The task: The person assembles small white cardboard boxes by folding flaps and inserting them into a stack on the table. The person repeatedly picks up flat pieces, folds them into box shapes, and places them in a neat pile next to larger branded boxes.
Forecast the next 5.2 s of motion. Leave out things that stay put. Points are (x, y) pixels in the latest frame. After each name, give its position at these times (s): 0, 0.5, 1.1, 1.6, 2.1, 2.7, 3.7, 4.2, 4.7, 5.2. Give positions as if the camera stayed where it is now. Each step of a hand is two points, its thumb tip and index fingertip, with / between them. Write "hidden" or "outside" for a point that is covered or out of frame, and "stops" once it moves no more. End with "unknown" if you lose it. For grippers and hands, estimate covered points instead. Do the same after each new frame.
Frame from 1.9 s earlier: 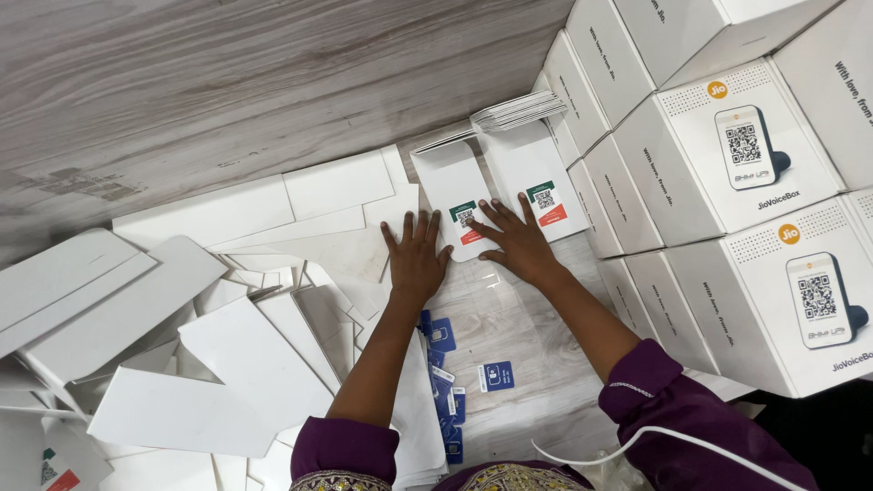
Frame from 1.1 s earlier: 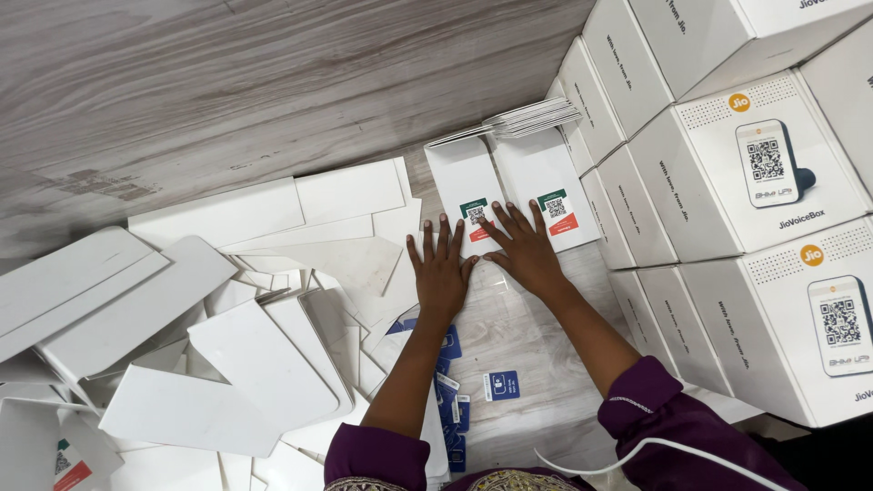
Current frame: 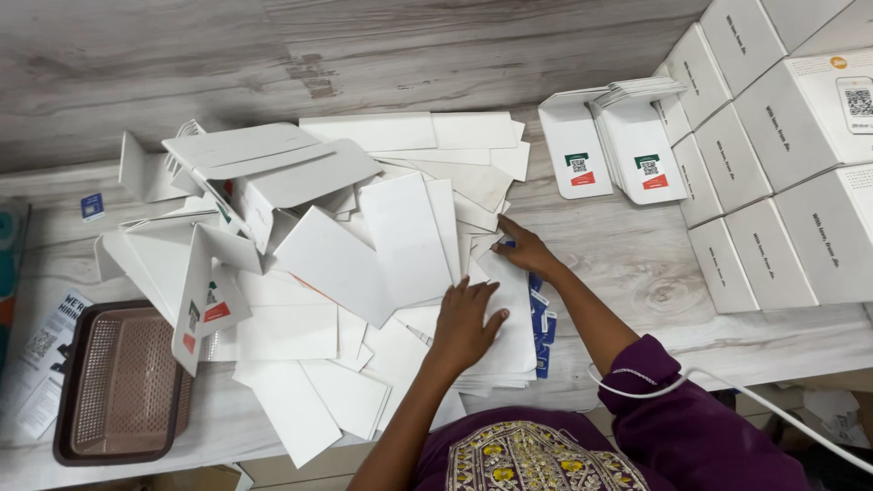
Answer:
white QR code standee: (405, 239) (405, 239) (402, 235) (389, 240) (378, 240) (314, 290) (324, 293) (315, 292) (309, 311) (306, 314)
white QR code standee: (442, 225) (442, 225) (442, 225) (442, 225) (442, 225) (442, 225) (387, 244) (339, 282) (337, 297) (334, 302)
white QR code standee: hidden hidden hidden hidden hidden (436, 221) (436, 221) (436, 221) (436, 221) (424, 260)
left hand: (506, 312)/(496, 283) (402, 284)/(368, 263) (405, 275)/(382, 260) (402, 274)/(393, 262) (397, 281)/(361, 258) (323, 313)/(346, 276) (327, 308)/(362, 270) (342, 312)/(374, 288) (363, 329)/(369, 279) (357, 336)/(362, 284)
right hand: (494, 249)/(506, 216) (436, 254)/(457, 220) (421, 267)/(446, 237) (427, 273)/(427, 242) (433, 262)/(427, 243) (405, 288)/(448, 232) (403, 280)/(415, 233) (350, 349)/(327, 317) (427, 275)/(468, 242) (444, 263)/(460, 257)

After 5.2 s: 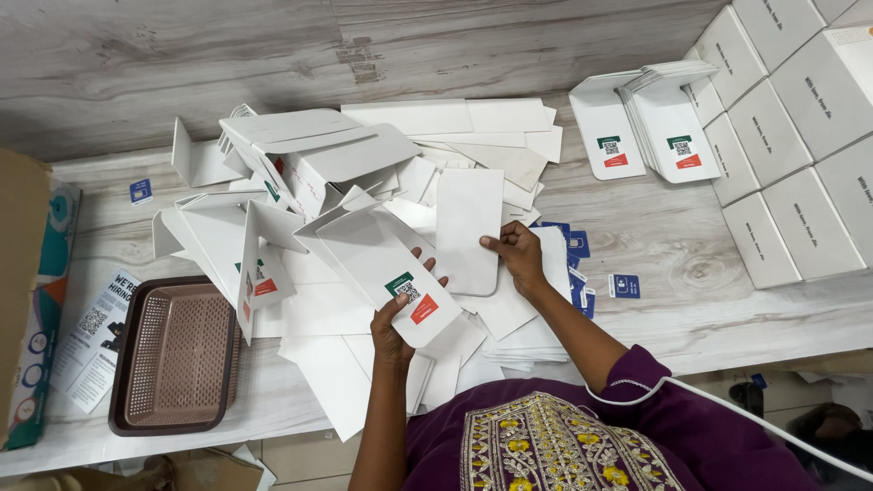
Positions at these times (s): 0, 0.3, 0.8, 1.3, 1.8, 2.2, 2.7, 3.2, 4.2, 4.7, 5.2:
white QR code standee: (362, 277) (359, 276) (364, 277) (363, 278) (367, 278) (343, 285) (355, 279) (398, 269) (578, 256) (597, 154) (587, 148)
white QR code standee: (385, 269) (384, 273) (390, 270) (386, 264) (398, 268) (363, 276) (374, 265) (411, 266) hidden hidden hidden
white QR code standee: (468, 232) (466, 231) (463, 234) (463, 244) (462, 246) (457, 250) (484, 219) (454, 277) (591, 244) (605, 147) (594, 140)
left hand: (409, 299)/(408, 255) (408, 302)/(404, 255) (411, 303)/(408, 257) (411, 302)/(403, 256) (410, 302)/(410, 258) (389, 309)/(380, 257) (397, 302)/(396, 251) (410, 292)/(434, 280) (541, 267)/(535, 239) (588, 206)/(562, 165) (591, 209)/(568, 166)
right hand: (482, 240)/(496, 235) (494, 233)/(494, 233) (484, 186)/(498, 183) (481, 244)/(488, 239) (460, 234)/(513, 186) (425, 245)/(482, 179) (465, 207)/(530, 144) (468, 244)/(463, 238) (568, 275)/(567, 257) (620, 204)/(637, 170) (618, 198)/(617, 172)

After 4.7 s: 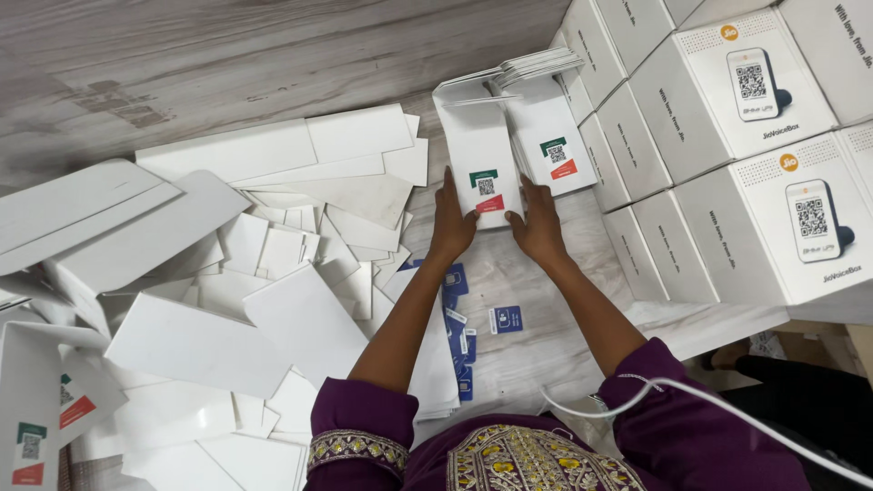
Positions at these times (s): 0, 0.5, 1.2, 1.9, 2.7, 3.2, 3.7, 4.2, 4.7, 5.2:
white QR code standee: (480, 157) (474, 141) (477, 130) stops
white QR code standee: (308, 325) (308, 325) (308, 325) (278, 318) (356, 320) (359, 321) (363, 293) (351, 313) stops
white QR code standee: (195, 346) (195, 346) (195, 346) (195, 346) (220, 330) (214, 323) (196, 330) (335, 330) (345, 320) (350, 317)
left hand: (479, 216)/(445, 172) (490, 209)/(458, 164) (409, 298)/(410, 274) (321, 371)/(273, 325) (252, 351)/(239, 358) (219, 355)/(234, 360) (195, 355)/(192, 348) (368, 388)/(363, 353) (214, 391)/(168, 383) (189, 405)/(187, 393)
right hand: (510, 213)/(523, 174) (512, 200)/(507, 171) (437, 288)/(443, 253) (333, 361)/(315, 337) (365, 335)/(367, 314) (369, 334)/(371, 313) (373, 307)/(375, 278) (371, 330)/(368, 308) (360, 329)/(364, 295) (363, 322)/(369, 291)

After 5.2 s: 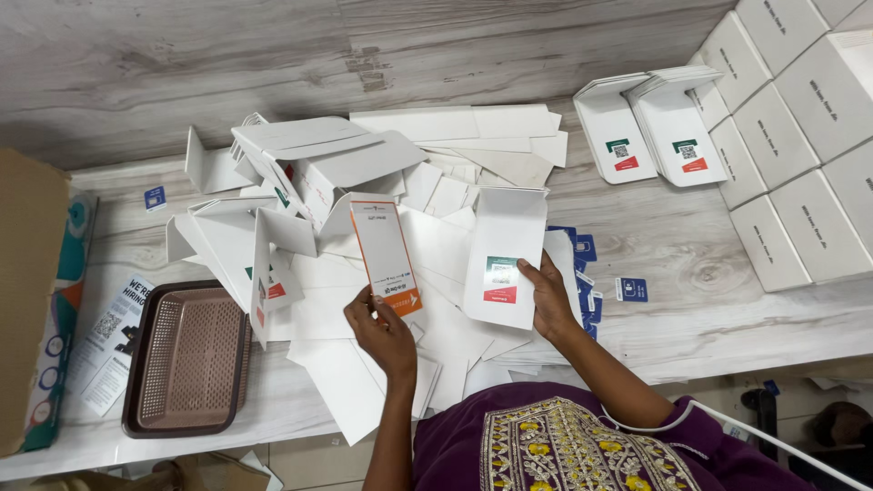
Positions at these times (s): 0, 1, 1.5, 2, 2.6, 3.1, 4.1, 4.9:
white QR code standee: (505, 259) (514, 264) (487, 252) (610, 191) (607, 152) (602, 145) hidden hidden
white QR code standee: (505, 259) (517, 259) (492, 250) (618, 183) (618, 137) stops
orange and white standee: (385, 256) (520, 271) hidden hidden hidden hidden hidden hidden
white QR code standee: (366, 162) (366, 162) (366, 162) (366, 162) (366, 162) (366, 162) (380, 159) (452, 210)
left hand: (380, 297)/(377, 290) (484, 297)/(458, 262) (481, 290)/(465, 268) (604, 212)/(585, 193) (627, 200)/(586, 159) (617, 201)/(579, 160) (349, 180)/(364, 183) (425, 210)/(448, 230)
right hand: (518, 263)/(519, 244) (516, 287)/(514, 269) (508, 289)/(515, 266) (627, 228)/(637, 200) (627, 205)/(626, 169) (622, 197)/(621, 168) (531, 271)/(526, 255) (512, 229)/(495, 204)

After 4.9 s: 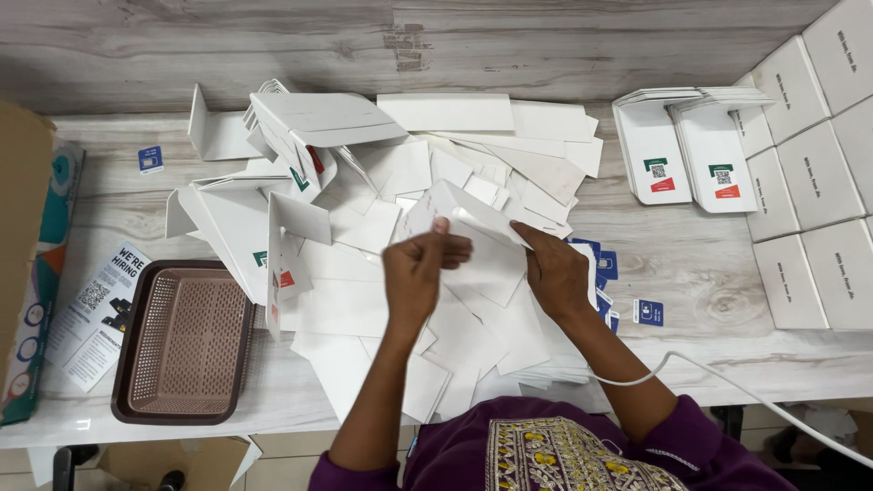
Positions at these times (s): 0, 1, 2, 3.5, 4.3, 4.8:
white QR code standee: (471, 225) (534, 209) (496, 228) (490, 270) (542, 285) (519, 294)
white QR code standee: (341, 123) (372, 143) (426, 247) (484, 288) (539, 286) hidden
white QR code standee: hidden hidden hidden hidden (462, 235) (509, 297)
left hand: (441, 223)/(463, 244) (338, 162)/(367, 182) (401, 193)/(399, 222) (453, 240)/(418, 215) (439, 280)/(440, 272) (536, 369)/(549, 347)
right hand: (529, 248)/(515, 220) (544, 227)/(544, 218) (512, 241)/(507, 230) (491, 306)/(501, 250) (555, 280)/(560, 257) (546, 270)/(538, 265)

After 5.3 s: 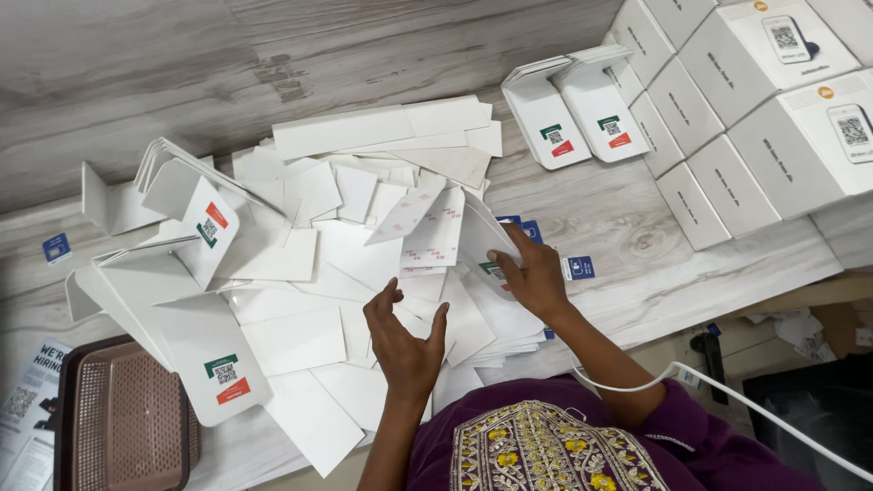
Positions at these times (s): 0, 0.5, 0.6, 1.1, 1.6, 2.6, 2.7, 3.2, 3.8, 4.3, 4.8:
white QR code standee: (471, 235) (478, 248) (485, 248) (557, 175) (551, 140) (546, 122) (546, 122) hidden hidden hidden hidden
white QR code standee: (464, 235) (475, 252) (482, 253) (552, 185) (545, 149) (536, 124) stops
white QR code standee: (225, 180) (225, 180) (225, 180) (225, 180) (225, 180) (225, 180) (225, 180) (225, 180) (198, 178) (201, 179) (383, 216)
left hand: (444, 308)/(391, 278) (425, 270)/(422, 248) (427, 264)/(428, 244) (515, 142)/(516, 134) (560, 215)/(521, 159) (540, 203)/(525, 169) (533, 220)/(526, 197) (338, 219)/(334, 209) (276, 202)/(232, 205) (292, 222)/(252, 210) (425, 299)/(405, 249)
right hand: (491, 253)/(492, 232) (510, 291)/(510, 254) (521, 290)/(526, 263) (576, 213)/(576, 207) (575, 199)/(568, 173) (551, 222)/(567, 179) (541, 243)/(553, 201) (437, 245)/(430, 223) (424, 250)/(418, 236) (412, 251)/(407, 238) (411, 220)/(383, 221)

